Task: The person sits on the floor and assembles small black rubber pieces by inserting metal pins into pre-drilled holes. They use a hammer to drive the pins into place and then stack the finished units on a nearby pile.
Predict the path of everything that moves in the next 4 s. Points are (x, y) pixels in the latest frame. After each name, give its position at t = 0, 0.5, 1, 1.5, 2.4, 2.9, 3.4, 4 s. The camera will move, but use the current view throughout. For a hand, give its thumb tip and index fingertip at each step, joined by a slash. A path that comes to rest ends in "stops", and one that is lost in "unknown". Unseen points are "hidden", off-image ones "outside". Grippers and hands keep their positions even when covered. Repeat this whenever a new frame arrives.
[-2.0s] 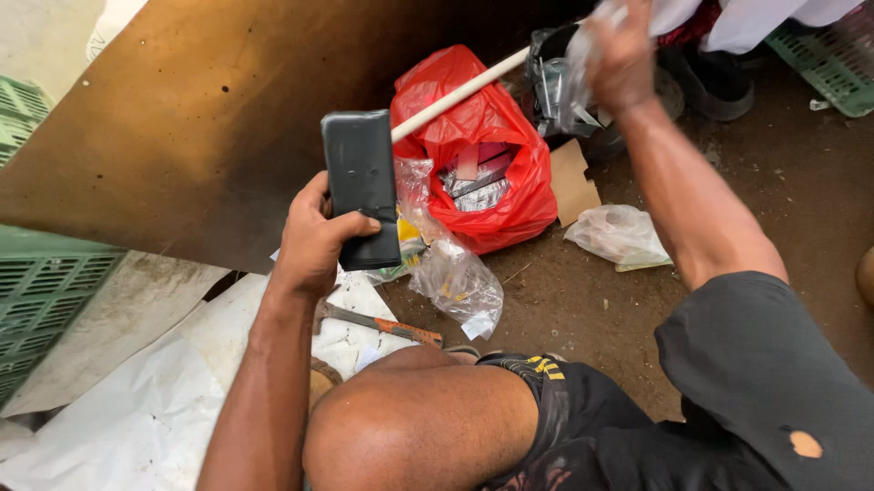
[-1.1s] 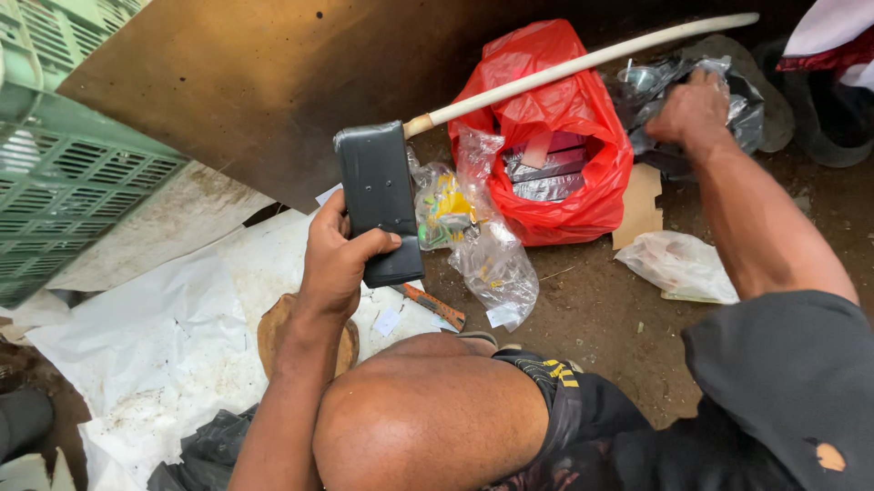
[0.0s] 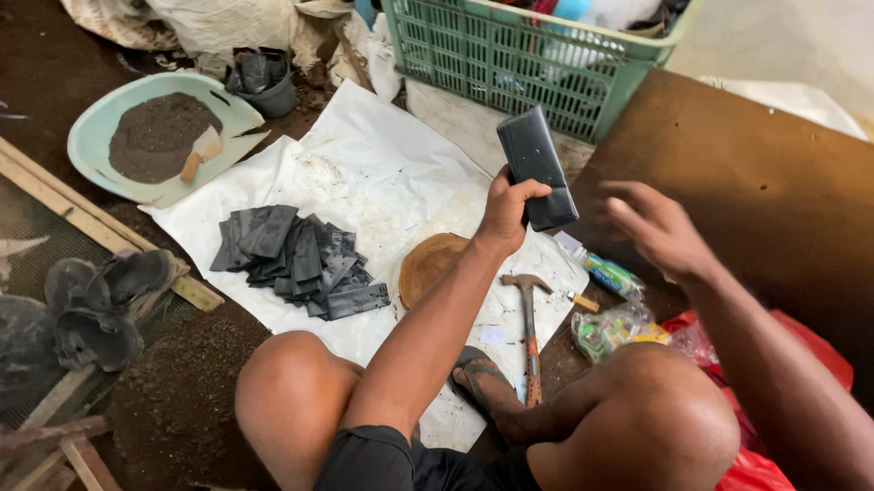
stack of flat black plastic sleeves: (538, 168) (490, 142) (440, 193) (452, 264) (456, 272) (462, 279) (465, 277) (475, 260)
left hand: (543, 187)/(541, 166) (461, 127)/(481, 112) (429, 181)/(433, 151) (423, 243)/(453, 231) (427, 255)/(459, 239) (447, 272)/(463, 243) (446, 256)/(464, 232) (477, 262)/(482, 251)
right hand: (614, 208)/(604, 190) (520, 150)/(508, 152) (490, 187)/(462, 211) (479, 288)/(465, 279) (480, 304)/(464, 283) (488, 309)/(467, 287) (492, 309)/(475, 290) (495, 299)/(494, 264)

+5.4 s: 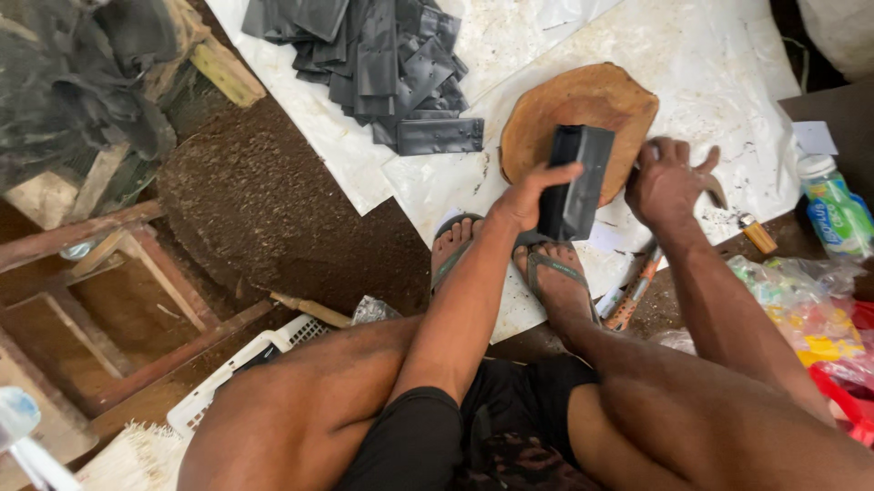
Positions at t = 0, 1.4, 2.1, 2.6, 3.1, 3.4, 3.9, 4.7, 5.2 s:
stack of flat black plastic sleeves: (575, 181) (613, 158) (613, 161) (613, 161) (607, 167) (604, 168) (604, 166) (594, 151) (603, 153)
claw hammer with orange grip: (653, 259) (675, 284) (723, 282) stops
flat black perforated sleeve: hidden hidden hidden hidden hidden hidden (651, 157) (710, 144) (731, 128)
left hand: (579, 164)/(597, 168) (618, 143)/(638, 148) (634, 162)/(624, 133) (638, 162)/(629, 133) (629, 153)/(628, 146) (629, 158)/(625, 147) (628, 161)/(625, 147) (590, 128)/(621, 130) (606, 131)/(617, 132)
right hand: (634, 164)/(644, 139) (660, 237)/(683, 249) (644, 151)/(643, 150) (647, 155)/(645, 153) (643, 154)/(638, 155) (639, 154)/(634, 157) (635, 151)/(636, 155) (733, 115)/(744, 107) (619, 150)/(632, 143)

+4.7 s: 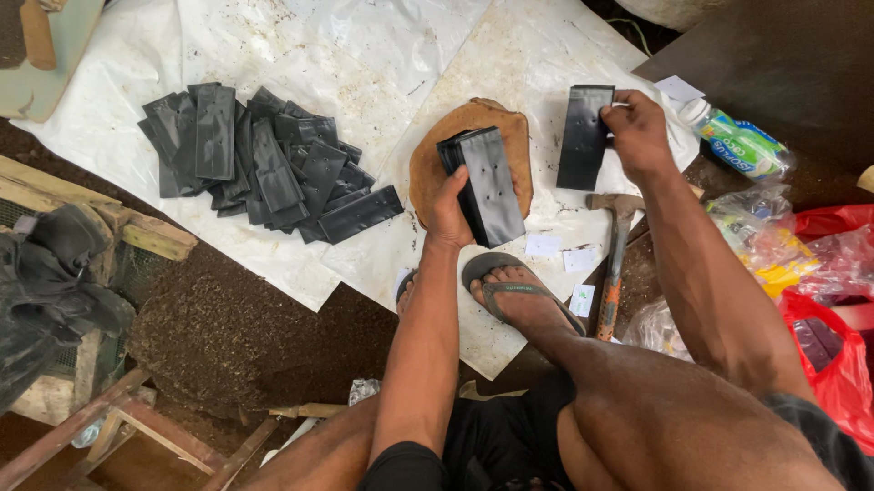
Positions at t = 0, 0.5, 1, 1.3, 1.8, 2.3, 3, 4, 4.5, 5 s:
stack of flat black plastic sleeves: (483, 184) (498, 179) (503, 176) (501, 178) (506, 179) (506, 190) (488, 180) (509, 183) stops
flat black perforated sleeve: hidden hidden hidden hidden (524, 153) (541, 161) (568, 150) stops
left hand: (467, 169)/(500, 156) (490, 161)/(505, 155) (516, 162)/(508, 150) (508, 157)/(508, 151) (517, 165)/(507, 159) (519, 177)/(518, 175) (468, 155)/(494, 155) (512, 164)/(513, 156) stops
right hand: (598, 102)/(606, 90) (508, 173)/(518, 162) (520, 166)/(524, 167) (519, 169)/(523, 171) (523, 158)/(529, 165) (531, 163)/(539, 178) (639, 135)/(646, 131) (525, 170)/(526, 173) stops

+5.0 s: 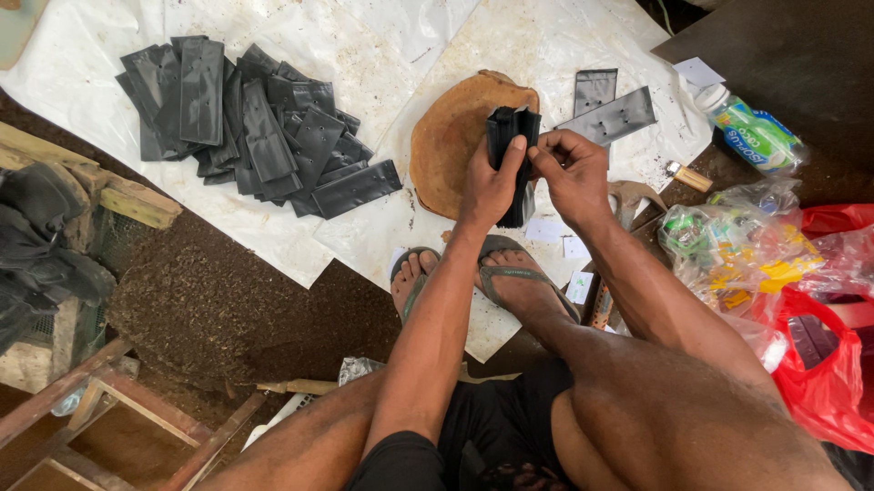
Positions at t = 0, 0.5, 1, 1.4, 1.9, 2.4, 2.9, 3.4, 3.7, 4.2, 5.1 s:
stack of flat black plastic sleeves: (512, 164) (508, 169) (487, 167) (497, 163) (507, 161) (510, 161) stops
flat black perforated sleeve: hidden (552, 144) (568, 173) (620, 125) stops
left hand: (521, 139)/(521, 138) (527, 159)/(524, 145) (481, 151)/(497, 148) (485, 137)/(511, 124) (507, 138)/(510, 134) (514, 142)/(514, 135) (515, 142)/(518, 137) (518, 143)/(522, 142) (511, 141)/(521, 135) (504, 140)/(521, 139) (530, 156)/(516, 130)
right hand: (532, 149)/(533, 154) (534, 142)/(533, 154) (588, 142)/(580, 135) (640, 86)/(656, 64) (519, 154)/(523, 152) (524, 153)/(526, 151) (526, 154)/(526, 153) (527, 154)/(527, 156) (528, 155)/(528, 159) (527, 158)/(529, 159) (540, 147)/(537, 156)

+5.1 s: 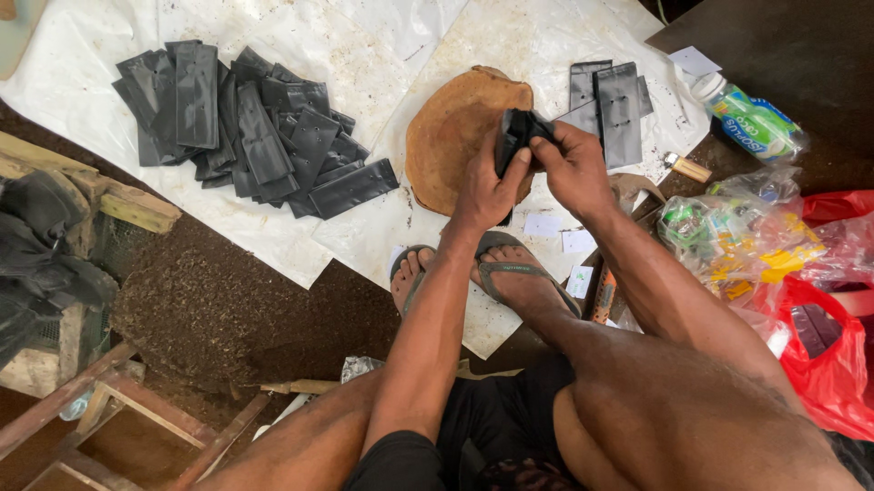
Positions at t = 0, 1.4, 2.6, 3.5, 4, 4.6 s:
flat black perforated sleeve: (537, 134) (593, 127) stops
left hand: (525, 150)/(511, 125) (501, 133)/(516, 127) (511, 137)/(523, 124) (508, 136)/(525, 135) (514, 145)/(520, 131) (523, 150)/(529, 137)
right hand: (536, 141)/(533, 151) (550, 155)/(557, 144) (531, 147)/(530, 150) (519, 153)/(527, 147) (530, 149)/(532, 154) (535, 148)/(540, 155)

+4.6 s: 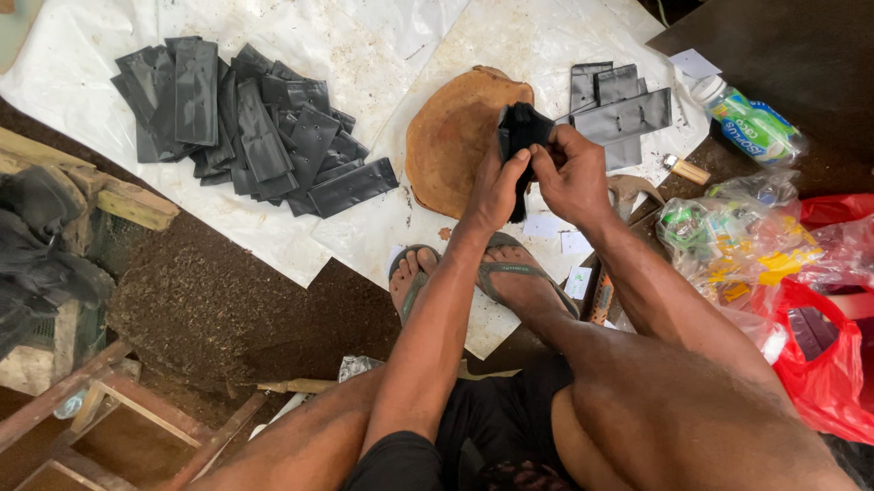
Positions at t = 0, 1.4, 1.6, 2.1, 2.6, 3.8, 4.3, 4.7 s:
flat black perforated sleeve: (535, 134) (616, 115) stops
left hand: (522, 150)/(529, 137) (501, 138)/(525, 133) (504, 135)/(526, 132) (508, 137)/(528, 131) (519, 139)/(530, 144) (475, 128)/(515, 122) (496, 129)/(526, 116) (519, 144)/(526, 128)
right hand: (534, 148)/(539, 154) (520, 164)/(530, 154) (523, 162)/(530, 157) (529, 158)/(532, 157) (531, 154)/(533, 157) (637, 139)/(652, 134) (520, 161)/(526, 155) (527, 160)/(530, 159)

